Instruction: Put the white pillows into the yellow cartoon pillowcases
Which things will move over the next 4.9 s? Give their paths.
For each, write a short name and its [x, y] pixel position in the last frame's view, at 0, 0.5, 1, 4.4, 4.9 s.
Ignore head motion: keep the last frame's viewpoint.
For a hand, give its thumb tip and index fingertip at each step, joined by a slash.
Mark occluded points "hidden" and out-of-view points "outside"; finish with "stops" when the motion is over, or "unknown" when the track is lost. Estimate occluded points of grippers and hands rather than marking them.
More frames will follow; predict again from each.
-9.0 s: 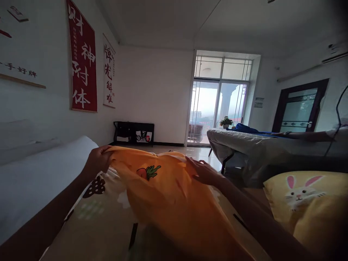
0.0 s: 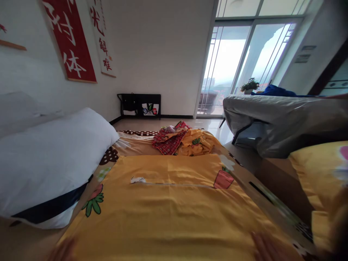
white pillow with navy side stripe: [54, 163] [54, 163] [54, 163] hidden [146, 132]

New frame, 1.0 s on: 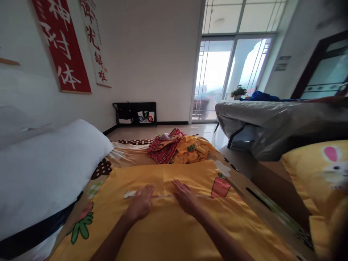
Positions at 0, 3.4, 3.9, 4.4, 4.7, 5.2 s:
white pillow with navy side stripe: [46, 178] hidden [138, 143] [190, 169] [182, 173] [182, 175]
right hand: [177, 192]/[174, 182] [212, 236]/[219, 215] [212, 197]/[208, 192] [212, 192]/[204, 183] [164, 160]/[163, 113] [163, 150]/[159, 135]

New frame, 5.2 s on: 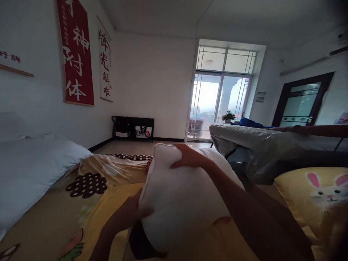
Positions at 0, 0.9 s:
white pillow with navy side stripe: [188, 196] [193, 185]
left hand: [150, 207]/[150, 199] [146, 191]/[147, 192]
right hand: [171, 169]/[167, 153] [159, 213]/[163, 181]

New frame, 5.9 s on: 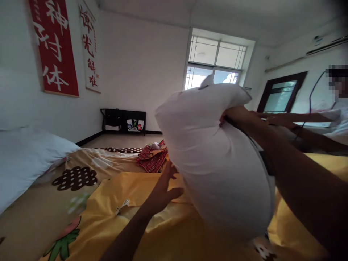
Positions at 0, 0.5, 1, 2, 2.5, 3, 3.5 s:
yellow cartoon pillowcase with carrot prints: [160, 221] [150, 222] [148, 237] [123, 239] [124, 243] [124, 243] [127, 244]
left hand: [184, 191]/[178, 160] [215, 203]/[212, 184] [143, 232]/[141, 237] [134, 188]/[131, 190] [139, 175]/[139, 176] [131, 181]/[130, 182] [130, 181]/[132, 178]

